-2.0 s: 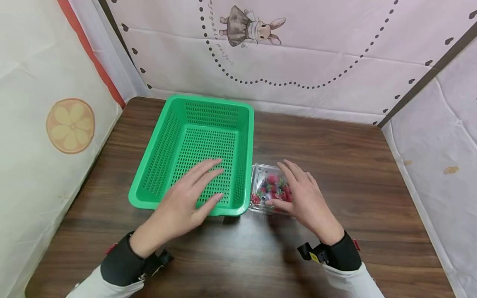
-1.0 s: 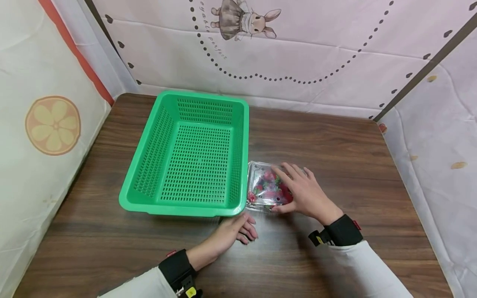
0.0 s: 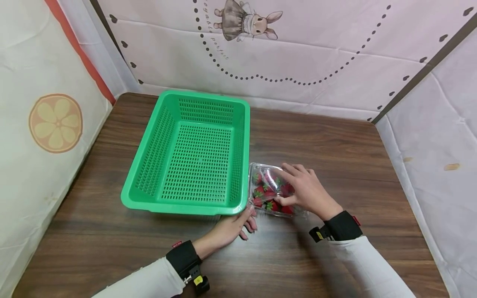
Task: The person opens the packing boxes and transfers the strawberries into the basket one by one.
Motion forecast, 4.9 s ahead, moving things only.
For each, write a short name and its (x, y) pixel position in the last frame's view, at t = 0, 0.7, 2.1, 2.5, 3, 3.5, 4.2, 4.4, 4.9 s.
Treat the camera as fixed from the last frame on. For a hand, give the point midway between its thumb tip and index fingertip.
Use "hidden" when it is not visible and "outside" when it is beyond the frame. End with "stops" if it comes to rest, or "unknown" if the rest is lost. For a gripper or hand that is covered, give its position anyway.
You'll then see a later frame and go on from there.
clear plastic clamshell box: (274, 190) (275, 189) (278, 185) (280, 179) (278, 180) (277, 180) stops
left hand: (246, 211) (247, 212) (247, 214) (247, 214) (247, 214) (249, 215) (241, 227) (228, 240) (124, 163)
right hand: (264, 183) (266, 182) (283, 158) (293, 142) (282, 159) (280, 157) (250, 180) stops

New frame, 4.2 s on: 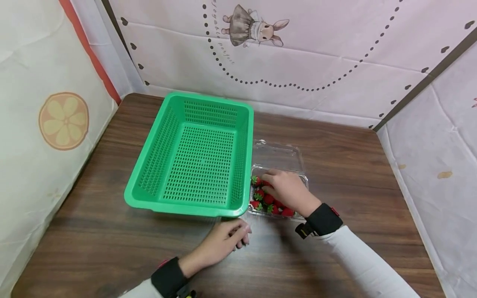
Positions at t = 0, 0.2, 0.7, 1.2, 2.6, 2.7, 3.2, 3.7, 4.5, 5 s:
red strawberry: hidden hidden hidden hidden (210, 148) (205, 149) (185, 166) (176, 173) (183, 183) (183, 183)
left hand: (241, 230) (228, 241) (129, 161) (134, 164) (129, 167) (130, 167) unknown
right hand: (252, 183) (251, 185) (253, 182) (254, 184) (200, 153) (195, 154) (177, 169) (169, 176) (164, 177) (164, 171)

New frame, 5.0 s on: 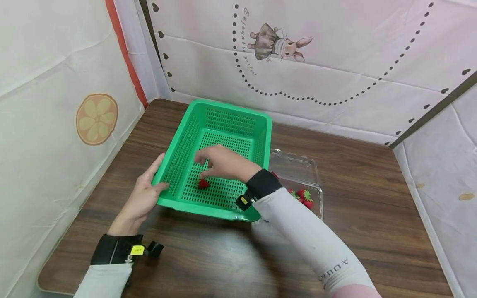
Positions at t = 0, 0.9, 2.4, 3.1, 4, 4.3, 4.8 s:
red strawberry: hidden hidden (283, 205) (289, 201) (257, 165) (241, 163) (220, 164)
right hand: (189, 171) (253, 174) (270, 204) (274, 199) (242, 166) (227, 164) (213, 168)

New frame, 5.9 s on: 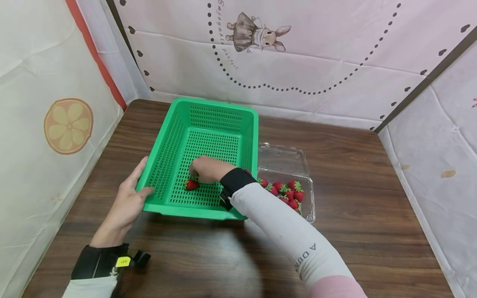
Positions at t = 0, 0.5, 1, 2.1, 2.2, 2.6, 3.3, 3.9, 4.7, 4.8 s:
red strawberry: (265, 196) (265, 196) (265, 196) (265, 196) (265, 196) (265, 196) (264, 196) (267, 187) (264, 168) (261, 167)
right hand: (187, 176) (185, 176) (189, 164) (255, 182) (255, 186) (253, 196) (252, 198) (255, 191) (248, 172) (245, 171)

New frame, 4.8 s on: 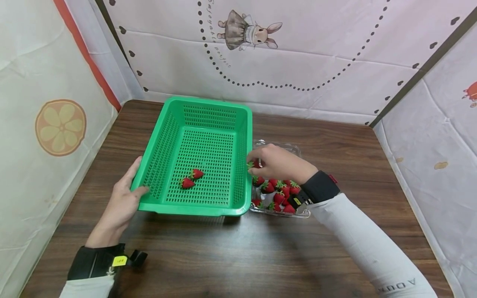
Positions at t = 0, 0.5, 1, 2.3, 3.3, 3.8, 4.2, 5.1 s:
red strawberry: (254, 164) (233, 159) (209, 158) (197, 180) (207, 184) stops
right hand: (238, 168) (223, 166) (198, 166) (192, 183) (199, 172) (220, 165) (238, 171) (247, 200)

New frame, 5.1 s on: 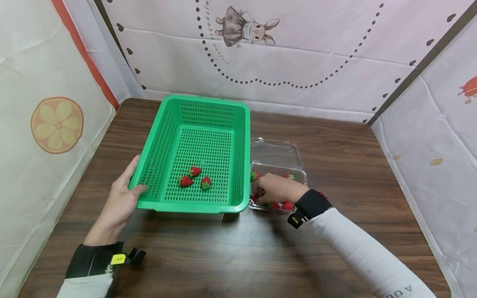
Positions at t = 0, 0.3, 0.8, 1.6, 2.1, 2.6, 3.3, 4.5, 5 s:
red strawberry: (254, 199) (255, 198) (255, 197) (260, 182) (259, 170) (241, 163) (208, 166) (202, 175) (201, 176)
right hand: (246, 200) (246, 202) (247, 200) (253, 186) (252, 173) (235, 168) (206, 170) (201, 173) (198, 177)

